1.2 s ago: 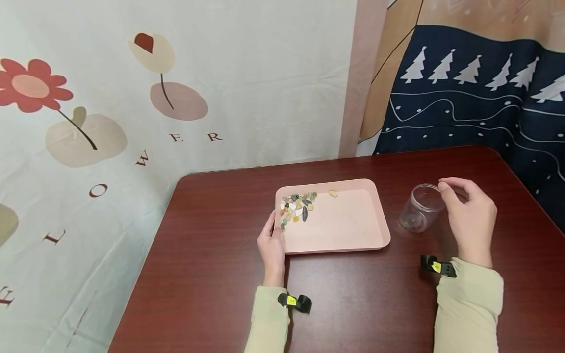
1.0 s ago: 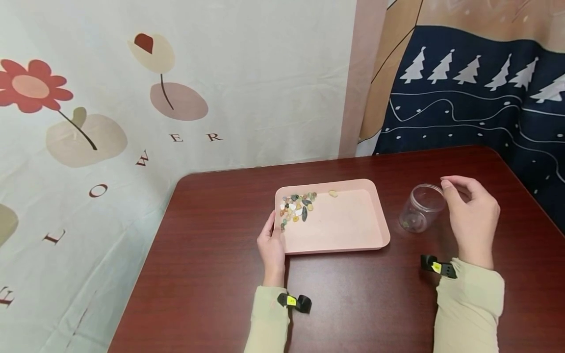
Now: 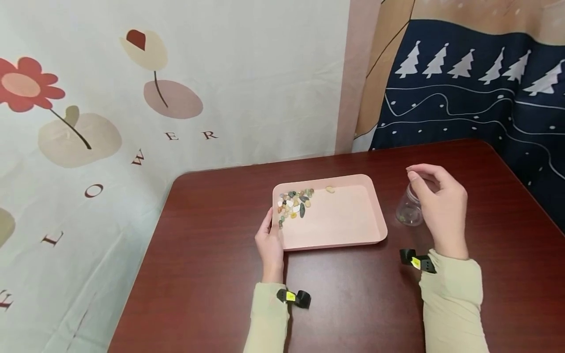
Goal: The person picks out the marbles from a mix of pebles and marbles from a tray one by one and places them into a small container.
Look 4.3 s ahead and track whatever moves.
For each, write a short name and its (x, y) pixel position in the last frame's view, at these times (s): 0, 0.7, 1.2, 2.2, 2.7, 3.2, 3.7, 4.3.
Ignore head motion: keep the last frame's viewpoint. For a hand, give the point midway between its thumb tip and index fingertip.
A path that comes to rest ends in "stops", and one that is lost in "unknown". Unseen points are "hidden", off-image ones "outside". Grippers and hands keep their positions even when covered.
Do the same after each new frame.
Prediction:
right hand: (405, 170) (350, 178) (335, 175) (316, 172) (309, 180) (304, 184) (303, 189) (303, 190)

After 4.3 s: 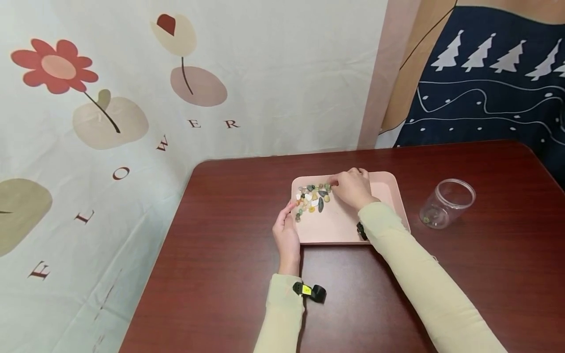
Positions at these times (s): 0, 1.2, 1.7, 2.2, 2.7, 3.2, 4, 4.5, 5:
small greenish glass marble: (332, 184) (331, 182) (333, 179) (336, 179) (343, 183) (354, 185) (367, 186) (380, 183) (412, 174)
right hand: (323, 185) (324, 183) (324, 179) (327, 179) (335, 184) (345, 187) (360, 188) (373, 183) (405, 174)

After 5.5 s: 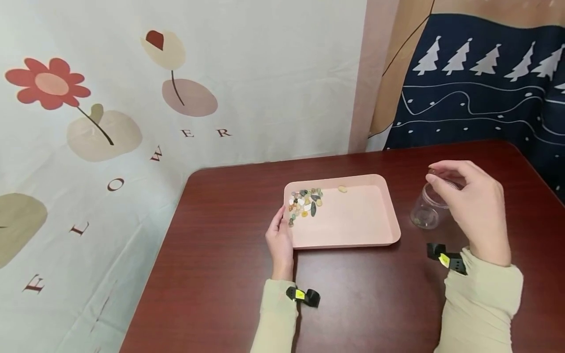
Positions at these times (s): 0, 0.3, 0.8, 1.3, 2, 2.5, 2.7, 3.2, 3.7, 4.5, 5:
small greenish glass marble: (430, 172) (447, 172) (452, 176) (453, 181) (452, 183) (446, 187) (445, 187) (444, 188) hidden hidden hidden
right hand: (424, 172) (443, 171) (448, 177) (449, 180) (448, 183) (442, 187) (440, 187) (439, 187) (438, 186) (437, 170) (411, 171)

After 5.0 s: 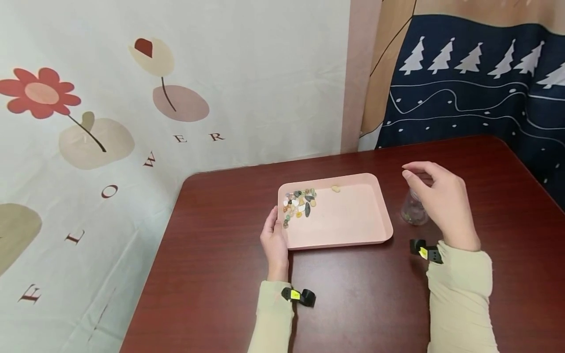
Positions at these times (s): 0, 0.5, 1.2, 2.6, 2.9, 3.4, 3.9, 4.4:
right hand: (399, 169) (380, 175) (366, 182) (347, 180) (342, 177) (336, 174) (330, 170) (317, 176)

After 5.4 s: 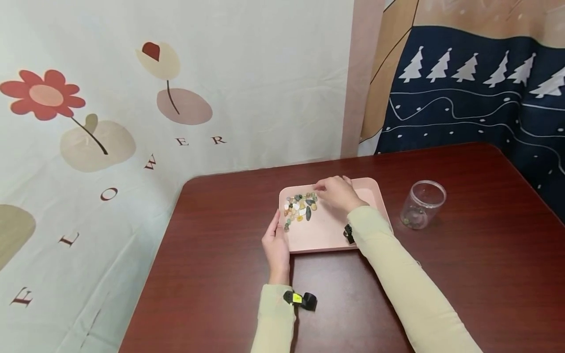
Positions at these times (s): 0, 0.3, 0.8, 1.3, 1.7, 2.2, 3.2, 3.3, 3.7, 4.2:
small dark glass marble: (315, 194) (315, 194) (315, 194) (315, 196) (315, 195) (315, 195) (319, 191) (320, 191) (322, 189) (332, 190)
right hand: (308, 191) (308, 193) (308, 196) (308, 199) (306, 200) (309, 202) (311, 191) (311, 190) (313, 188) (322, 190)

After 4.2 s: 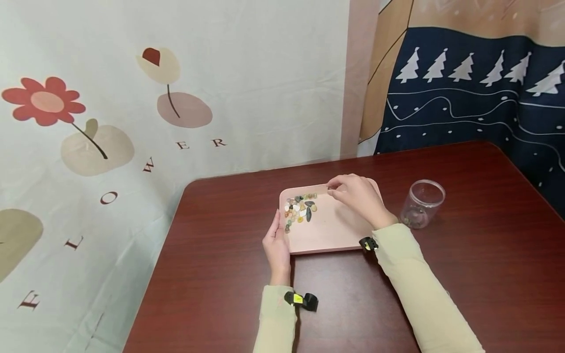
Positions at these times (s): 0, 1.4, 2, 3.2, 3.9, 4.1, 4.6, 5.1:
small dark glass marble: (329, 189) (355, 193) (364, 190) (398, 179) (411, 177) (417, 176) (424, 177) (427, 178)
right hand: (321, 189) (348, 193) (357, 191) (392, 180) (405, 177) (410, 177) (418, 176) (422, 177)

